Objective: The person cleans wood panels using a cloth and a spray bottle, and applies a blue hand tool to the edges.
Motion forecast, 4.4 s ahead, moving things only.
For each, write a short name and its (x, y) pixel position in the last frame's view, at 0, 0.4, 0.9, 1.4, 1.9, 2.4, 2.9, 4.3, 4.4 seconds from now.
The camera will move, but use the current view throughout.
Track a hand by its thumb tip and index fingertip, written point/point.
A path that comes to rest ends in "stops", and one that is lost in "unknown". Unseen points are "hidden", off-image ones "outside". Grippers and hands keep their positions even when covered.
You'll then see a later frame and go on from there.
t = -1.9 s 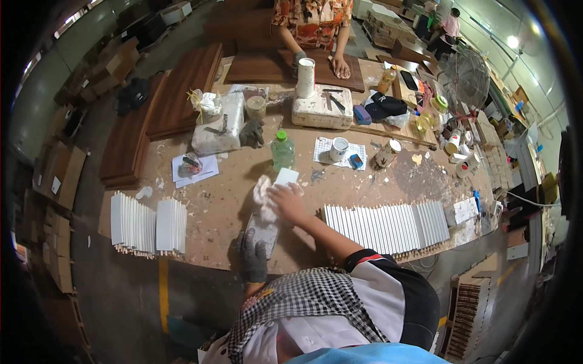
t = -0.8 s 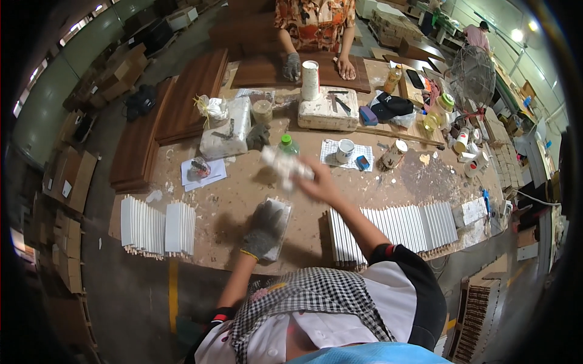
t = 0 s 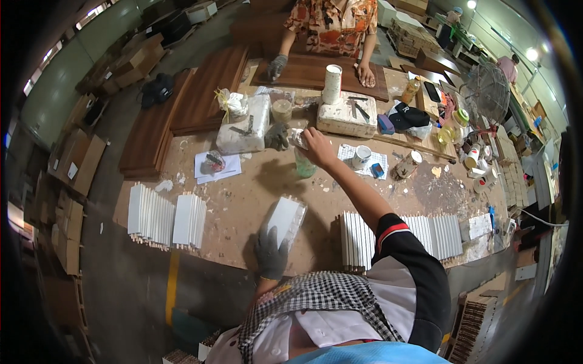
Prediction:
white cloth rag: (297, 138) (342, 163) (304, 147) (278, 208) (310, 186) (286, 193) (296, 174) (361, 196) (364, 196)
green plastic bottle: (305, 162) (315, 146) (307, 163) (309, 158) stops
small bunch of white doweled panels: (282, 221) (283, 221) (283, 217) (279, 229) (284, 219) (277, 223) (275, 218) (202, 216) (192, 217)
left hand: (285, 240)/(274, 228) (284, 240)/(274, 228) (287, 240)/(265, 226) (286, 241)/(273, 233) (285, 243)/(265, 231) (282, 243)/(265, 229) (269, 238)/(261, 231) (212, 236)/(184, 231) (205, 235)/(178, 232)
right hand: (298, 148)/(304, 138) (345, 144)/(338, 141) (305, 154)/(311, 143) (286, 223)/(284, 207) (305, 187)/(312, 184) (285, 199)/(287, 192) (293, 199)/(294, 183) (357, 185)/(358, 180) (358, 186)/(360, 178)

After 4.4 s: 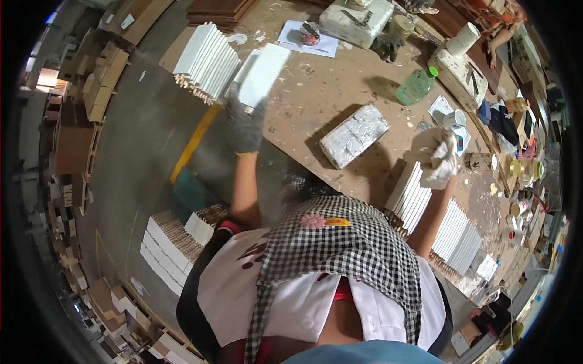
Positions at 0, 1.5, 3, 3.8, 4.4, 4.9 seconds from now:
white cloth rag: (439, 157) (459, 252) (344, 114) (347, 127) (349, 121) (389, 103)
small bunch of white doweled panels: (263, 76) (246, 72) stops
small bunch of white doweled panels: hidden (394, 177) (360, 119) (359, 121) (346, 124) (346, 125)
left hand: (269, 101)/(237, 87) (391, 194)/(384, 175) (334, 146)/(330, 132) (334, 144)/(331, 134) (324, 138)/(328, 136) (320, 128)/(335, 134)
right hand: (441, 145)/(444, 139) (470, 261)/(472, 242) (347, 134)/(351, 121) (339, 136)/(342, 129) (359, 131)/(362, 118) (388, 101)/(392, 98)

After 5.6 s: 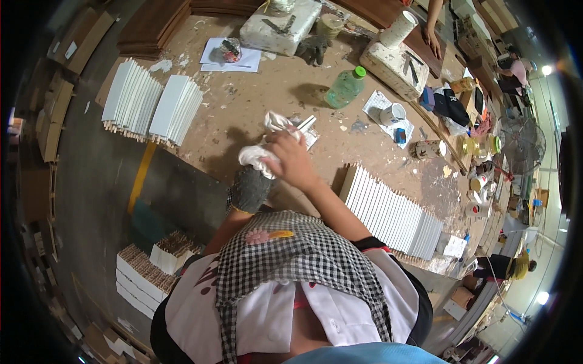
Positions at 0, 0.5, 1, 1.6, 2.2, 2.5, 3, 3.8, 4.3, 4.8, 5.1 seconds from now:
white cloth rag: (264, 150) (357, 134) (325, 132) (328, 157) (328, 157) (328, 157) (328, 157) (298, 144) (342, 134) (384, 136) (368, 152)
small blue hand tool: (400, 136) (400, 136) (400, 136) (402, 136) (322, 113) (326, 110) (398, 139) stops
small bunch of white doweled panels: (293, 135) (284, 149) (287, 148) (283, 140) (284, 136) (285, 134) (288, 142) (298, 149) (290, 125) (238, 141) (160, 102)
left hand: (273, 166)/(266, 158) (263, 180)/(261, 153) (276, 174)/(255, 149) (260, 150)/(249, 136) (262, 147)/(251, 136) (263, 147)/(253, 136) (255, 157)/(245, 146) (292, 177)/(293, 151) (280, 157)/(263, 120) (245, 164)/(223, 131) (172, 121)/(147, 104)
right hand: (275, 149)/(279, 140) (372, 117)/(369, 114) (325, 125)/(326, 117) (398, 141)/(404, 135) (330, 119)/(324, 106) (331, 118)/(328, 104) (390, 138)/(401, 135) (302, 150)/(307, 146) (360, 133)/(345, 124) (383, 137)/(384, 127) (359, 152)/(365, 140)

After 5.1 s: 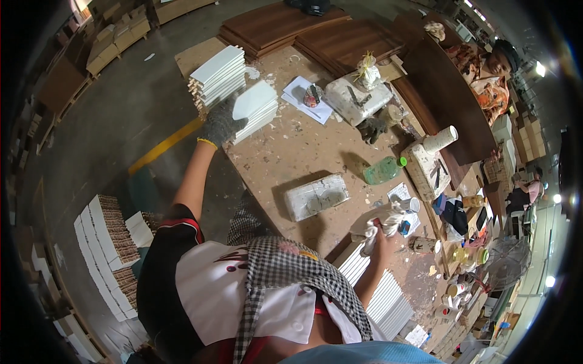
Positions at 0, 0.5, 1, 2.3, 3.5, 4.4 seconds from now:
white cloth rag: (386, 224) (335, 237) (335, 237) (335, 237) (386, 264) (369, 254)
small bunch of white doweled panels: (252, 100) (253, 107) (259, 118) (254, 117) (250, 105) (250, 105)
small bunch of white doweled panels: hidden hidden hidden hidden (352, 251) (347, 218)
left hand: (246, 121)/(236, 94) (250, 120)/(239, 96) (255, 102)/(270, 102) (239, 108)/(252, 121) (334, 237)/(342, 230) (335, 219)/(341, 213)
right hand: (377, 223)/(384, 217) (343, 228)/(360, 207) (276, 121)/(279, 125) (262, 130)/(240, 125) (375, 270)/(384, 267) (363, 261)/(371, 260)

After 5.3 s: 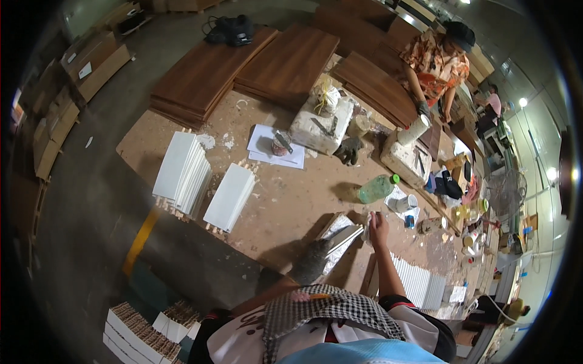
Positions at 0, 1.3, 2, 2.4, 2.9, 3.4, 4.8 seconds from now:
white cloth rag: (367, 229) (336, 228) (334, 239) (350, 242) (403, 228) (332, 246) (340, 250)
small bunch of white doweled panels: (343, 240) (321, 242) (335, 236) (339, 251) (339, 238) (335, 235) (228, 187)
left hand: (328, 256)/(329, 242) (313, 250)/(315, 247) (301, 232)/(319, 240) (331, 253)/(333, 247) (324, 259)/(323, 233) (319, 263)/(311, 233) (226, 211)/(209, 185)
right hand: (374, 216)/(375, 215) (321, 246)/(321, 233) (332, 254)/(332, 241) (338, 235)/(345, 236) (408, 222)/(402, 224) (320, 244)/(320, 230) (329, 253)/(335, 245)

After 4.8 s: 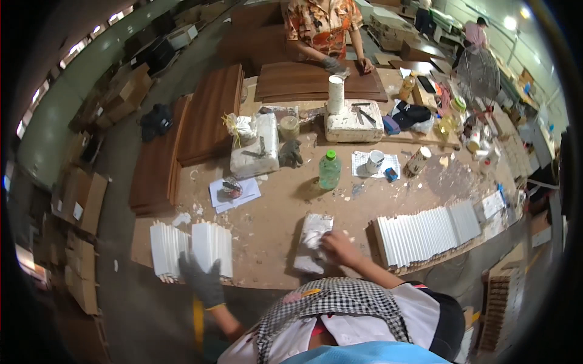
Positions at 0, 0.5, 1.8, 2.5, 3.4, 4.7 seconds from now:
white cloth rag: (317, 246) (383, 286) (303, 244) (311, 215) (331, 163) (302, 244)
small bunch of white doweled panels: (384, 241) (384, 241) (308, 227) (309, 241) (309, 235) (307, 221)
left hand: (212, 263)/(188, 251) (373, 242)/(366, 238) (320, 257)/(300, 241) (316, 261)/(298, 248) (314, 265)/(289, 253) (301, 237)/(299, 227)
right hand: (318, 251)/(320, 241) (376, 274)/(394, 247) (313, 245)/(311, 232) (308, 226)/(307, 217) (336, 166)/(336, 154) (304, 239)/(299, 226)

